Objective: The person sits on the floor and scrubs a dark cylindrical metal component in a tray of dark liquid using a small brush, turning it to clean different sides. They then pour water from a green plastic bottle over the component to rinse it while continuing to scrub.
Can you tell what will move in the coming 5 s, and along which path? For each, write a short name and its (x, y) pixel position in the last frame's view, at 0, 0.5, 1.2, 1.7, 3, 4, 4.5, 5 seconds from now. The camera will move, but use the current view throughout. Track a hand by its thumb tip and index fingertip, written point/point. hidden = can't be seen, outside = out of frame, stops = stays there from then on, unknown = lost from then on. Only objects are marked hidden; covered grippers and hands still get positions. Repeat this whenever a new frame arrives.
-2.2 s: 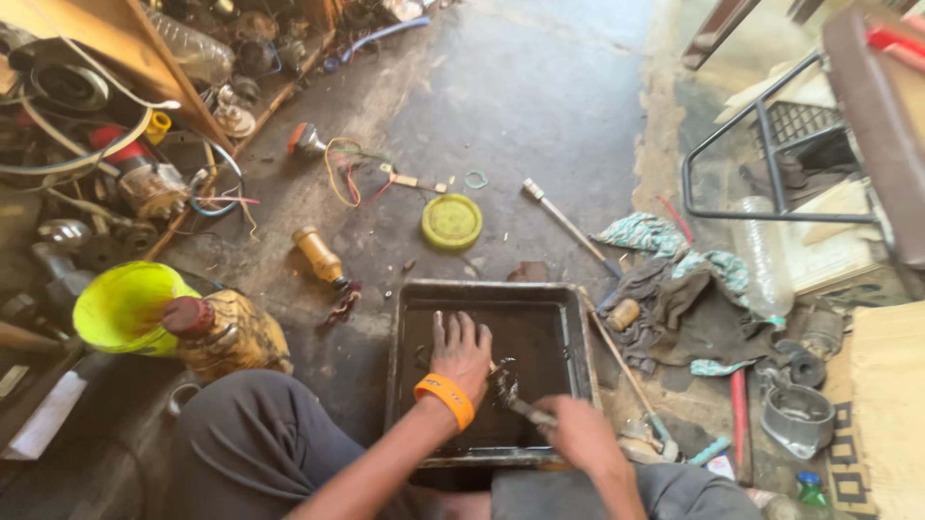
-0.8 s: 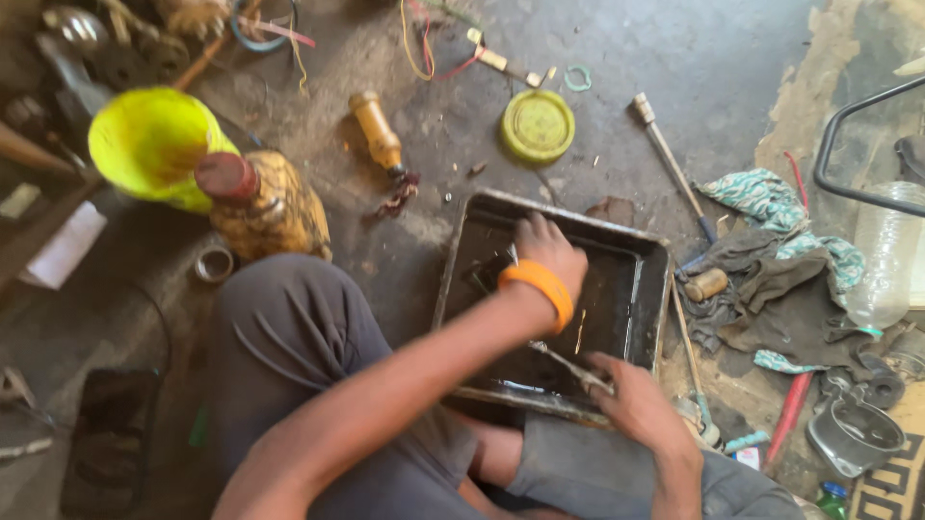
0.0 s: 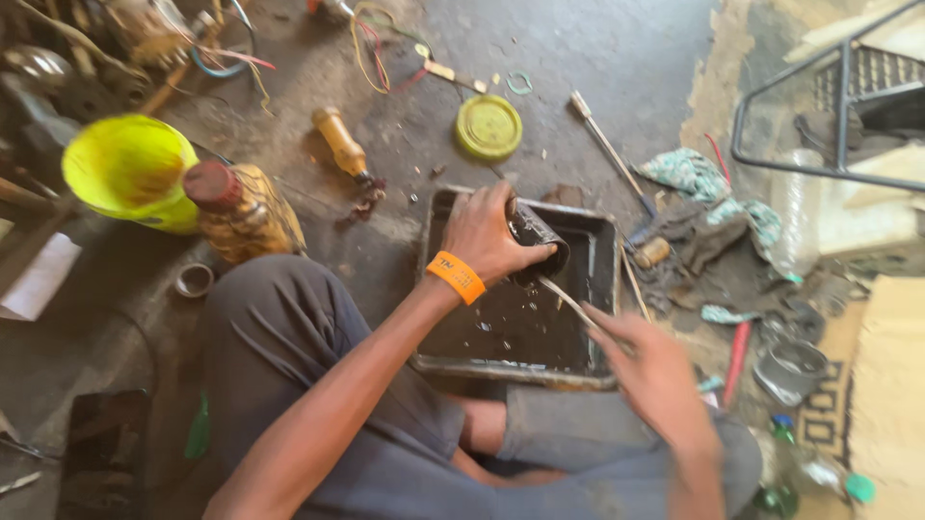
dark metal cylinder with green wire: (536, 238) (539, 247) (545, 250) (553, 247) (528, 223) (533, 246) stops
white toothbrush: (572, 305) (546, 306) (549, 313) (572, 307) (543, 305) (582, 288) (571, 297) (563, 305)
left hand: (552, 250)/(510, 202) (563, 266)/(534, 215) (565, 274)/(544, 212) (569, 272)/(545, 221) (545, 245)/(512, 213) (532, 231)/(491, 230) (555, 257)/(510, 233) (553, 258)/(511, 235)
right hand: (599, 339)/(590, 306) (556, 314)/(554, 300) (556, 331)/(552, 311) (567, 325)/(570, 299) (554, 337)/(552, 307) (599, 317)/(592, 289) (557, 295)/(554, 283) (571, 344)/(561, 323)

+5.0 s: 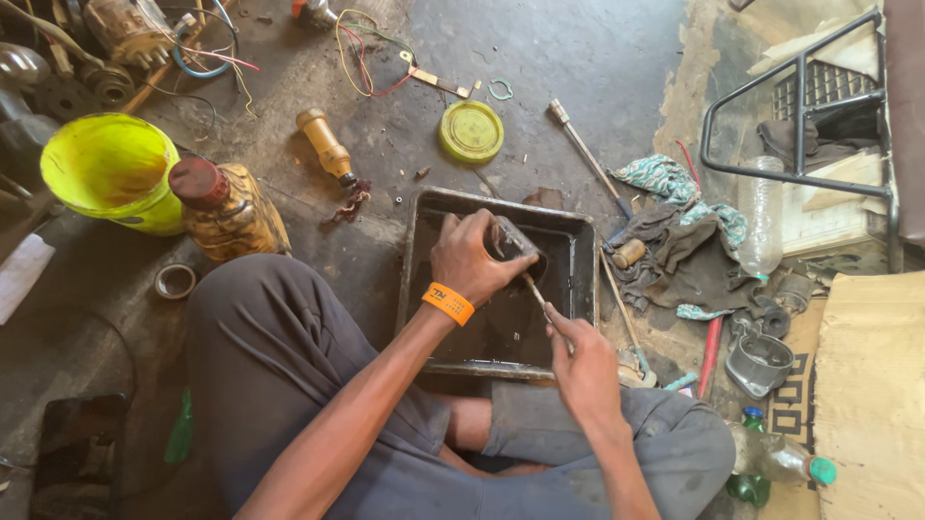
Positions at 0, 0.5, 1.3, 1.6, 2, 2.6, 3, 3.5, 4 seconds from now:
dark metal cylinder with green wire: (515, 246) (510, 245) (515, 254) (517, 261) (523, 278) (538, 268) stops
white toothbrush: (543, 303) (529, 311) (513, 305) (510, 316) (534, 326) (555, 338) (534, 335) stops
left hand: (533, 258)/(492, 235) (525, 245)/(481, 232) (528, 274)/(505, 238) (518, 280)/(501, 241) (499, 282)/(504, 244) (532, 315)/(541, 273) (461, 315)/(441, 248) (460, 293)/(422, 243) (507, 327)/(519, 300)
right hand: (551, 341)/(542, 321) (547, 346)/(541, 313) (527, 319)/(524, 300) (524, 335)/(520, 314) (555, 345)/(543, 327) (558, 345)/(550, 328) (552, 351)/(542, 333) (543, 350)/(533, 333) (544, 352)/(537, 339)

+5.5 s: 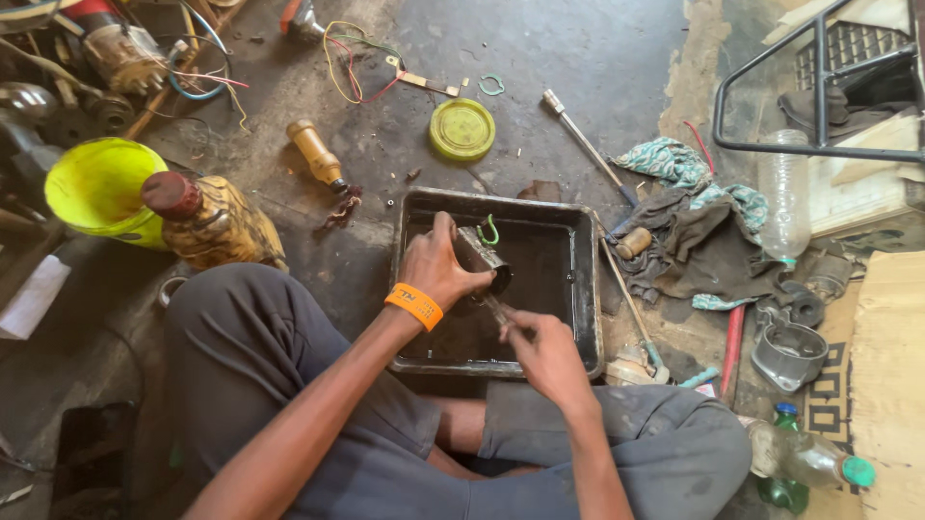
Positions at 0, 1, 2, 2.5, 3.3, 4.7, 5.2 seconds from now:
dark metal cylinder with green wire: (480, 260) (477, 249) (482, 243) (487, 254) (489, 253) (473, 240) (492, 261)
white toothbrush: (499, 313) (515, 331) (495, 298) (529, 336) (494, 316) (510, 311) (531, 338)
left hand: (493, 276)/(452, 232) (488, 263)/(438, 225) (486, 269)/(455, 228) (475, 296)/(461, 236) (485, 284)/(467, 234) (477, 257)/(442, 224) (494, 295)/(491, 239)
right hand: (511, 324)/(504, 306) (526, 346)/(517, 327) (500, 311)/(499, 293) (533, 355)/(530, 337) (492, 319)/(488, 309) (519, 323)/(513, 299) (542, 354)/(536, 333)

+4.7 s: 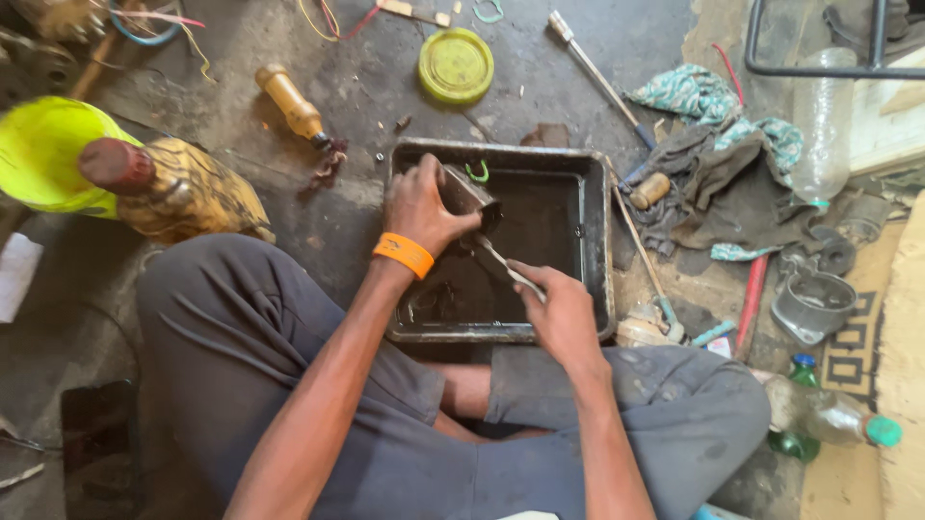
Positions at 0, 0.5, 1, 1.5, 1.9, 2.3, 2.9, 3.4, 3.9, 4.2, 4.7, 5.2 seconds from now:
dark metal cylinder with green wire: (468, 199) (492, 222) (495, 215) (494, 206) (494, 199) (510, 207) (541, 215) (511, 218) (497, 203) (476, 186) (471, 197) (469, 195)
white toothbrush: (513, 272) (537, 298) (532, 304) (534, 277) (522, 263) (548, 326) stops
clear plastic bottle with teal cap: (825, 415) (825, 415) (825, 415) (825, 415) (825, 415) (825, 415) (825, 415) (825, 415) (793, 398) (779, 397) (777, 405) (800, 404)
left hand: (477, 213)/(437, 177) (497, 252)/(491, 192) (480, 256)/(473, 176) (501, 231)/(464, 180) (495, 228)/(462, 180) (504, 218)/(459, 185) (529, 246)/(498, 198) (502, 220)/(465, 196) (477, 212)/(478, 202) (462, 204)/(470, 201) (465, 214)/(466, 213) (458, 212)/(471, 203)
right hand: (524, 283)/(517, 258) (549, 314)/(542, 292) (537, 317)/(534, 294) (527, 277)/(525, 253) (526, 283)/(522, 261) (546, 334)/(552, 300) (591, 253)/(553, 260) (832, 466)/(837, 440) (746, 381)/(799, 396) (737, 380)/(771, 390) (712, 402)/(759, 395) (765, 408)/(783, 433)

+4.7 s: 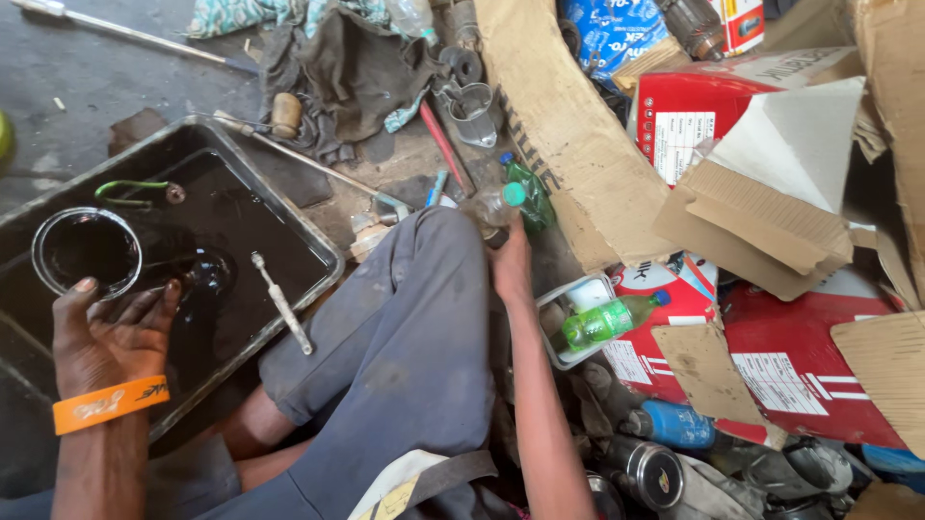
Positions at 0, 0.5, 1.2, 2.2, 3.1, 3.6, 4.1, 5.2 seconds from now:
dark metal cylinder with green wire: (88, 256) (80, 258) (108, 250) (74, 243) (152, 241) (186, 246) (165, 243) (163, 241)
green plastic bottle with blue cap: (529, 194) (528, 190) (561, 242) (264, 75) (188, 89) (202, 88) (215, 77) (229, 70)
left hand: (89, 280)/(113, 272) (77, 285)/(101, 260) (114, 287)/(107, 256) (135, 267)/outside (194, 272)/(83, 225) (227, 287)/(124, 218) (204, 281)/(92, 220) (169, 292)/(93, 223)
right hand: (478, 238)/(501, 206) (522, 208)/(545, 214) (575, 271)/(564, 259) (296, 54)/(282, 49) (181, 108)/(191, 57) (198, 97)/(205, 49) (209, 87)/(216, 33) (221, 80)/(235, 41)

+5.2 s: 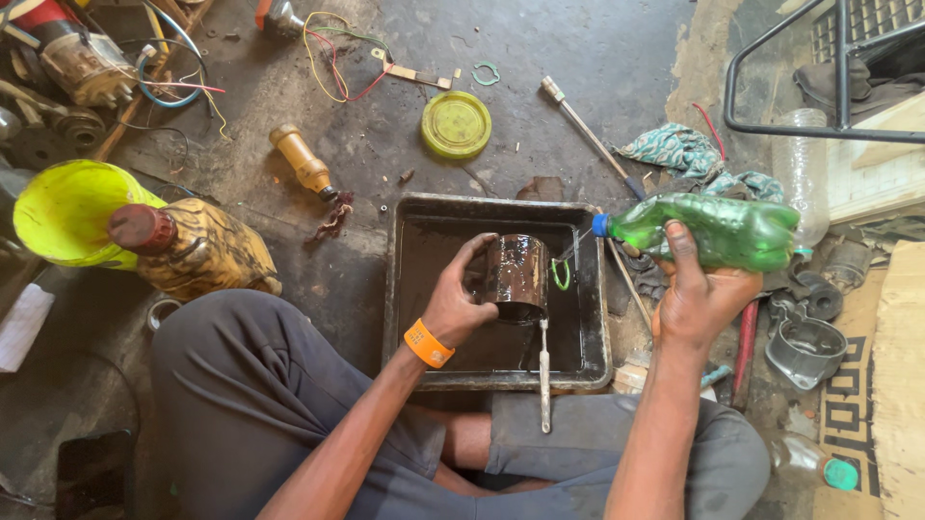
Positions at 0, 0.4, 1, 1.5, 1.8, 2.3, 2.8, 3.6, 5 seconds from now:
dark metal cylinder with green wire: (519, 276) (512, 275) (510, 273) (510, 271) (506, 268) (504, 269) (505, 276) (488, 261) (500, 263)
green plastic bottle with blue cap: (699, 231) (688, 234) (664, 235) (655, 235) (651, 236) (663, 235) (660, 236) (648, 235) (637, 235)
left hand: (493, 309)/(494, 237) (484, 306)/(490, 235) (485, 302)/(485, 232) (486, 304)/(486, 232) (483, 299)/(480, 231) (481, 297)/(477, 233) (473, 293)/(481, 245) (463, 268)/(486, 266) (470, 271)/(495, 288)
right hand: (674, 226)/(707, 209) (664, 228)/(697, 213) (641, 233)/(662, 217) (631, 237)/(653, 219) (627, 239)/(647, 222) (638, 235)/(660, 219) (637, 234)/(658, 221) (625, 230)/(655, 219) (612, 232)/(640, 220)

